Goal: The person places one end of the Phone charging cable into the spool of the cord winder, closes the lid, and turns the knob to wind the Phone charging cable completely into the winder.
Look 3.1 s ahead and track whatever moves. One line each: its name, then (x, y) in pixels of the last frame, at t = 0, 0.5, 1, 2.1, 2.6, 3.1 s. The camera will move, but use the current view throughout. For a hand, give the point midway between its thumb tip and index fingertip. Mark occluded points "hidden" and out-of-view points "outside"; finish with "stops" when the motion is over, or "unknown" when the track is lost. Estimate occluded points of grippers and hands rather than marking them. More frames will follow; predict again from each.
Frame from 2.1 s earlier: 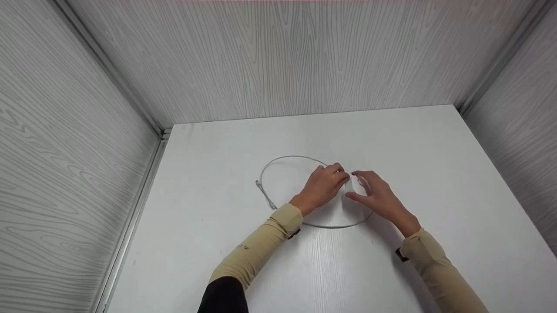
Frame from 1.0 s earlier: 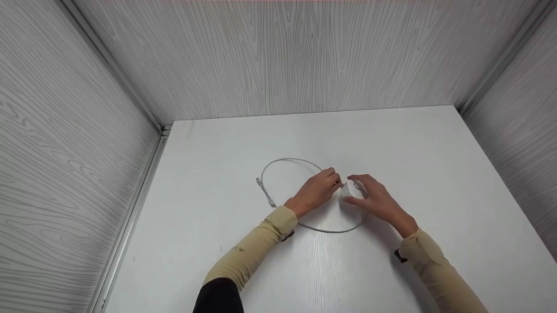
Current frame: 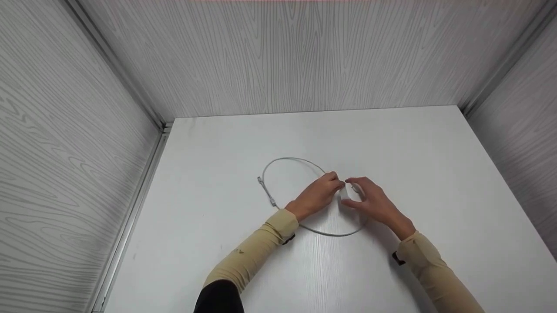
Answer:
white round cord winder: (349, 193) (348, 192) (348, 188) (342, 193) (342, 193) (334, 195)
grey phone charging cable: (304, 160) (302, 161) (301, 159) (299, 159) (311, 149) (330, 141)
left hand: (339, 182) (339, 181) (337, 174) (335, 187) (332, 187) (326, 190)
right hand: (340, 187) (340, 185) (344, 174) (336, 174) (334, 186) unknown

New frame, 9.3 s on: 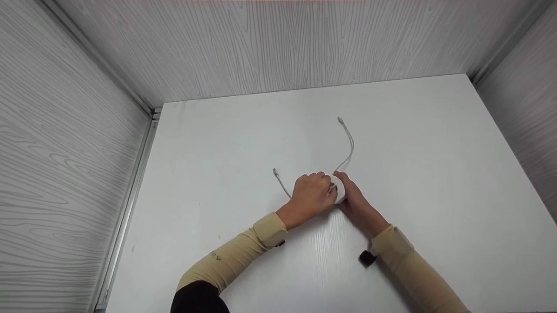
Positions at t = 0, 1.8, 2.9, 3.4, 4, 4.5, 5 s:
grey phone charging cable: (351, 153) (335, 148) stops

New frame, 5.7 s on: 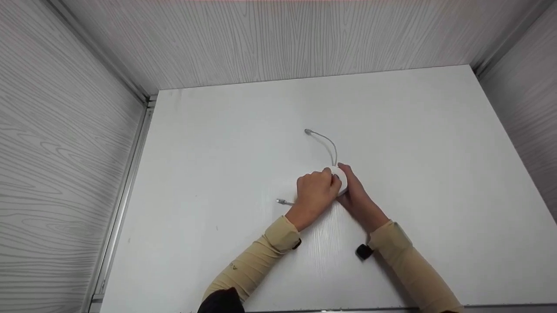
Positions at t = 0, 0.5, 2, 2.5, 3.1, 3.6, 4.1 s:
grey phone charging cable: (333, 144) (333, 144) (328, 146) (329, 146) (328, 146) (327, 143) (343, 153)

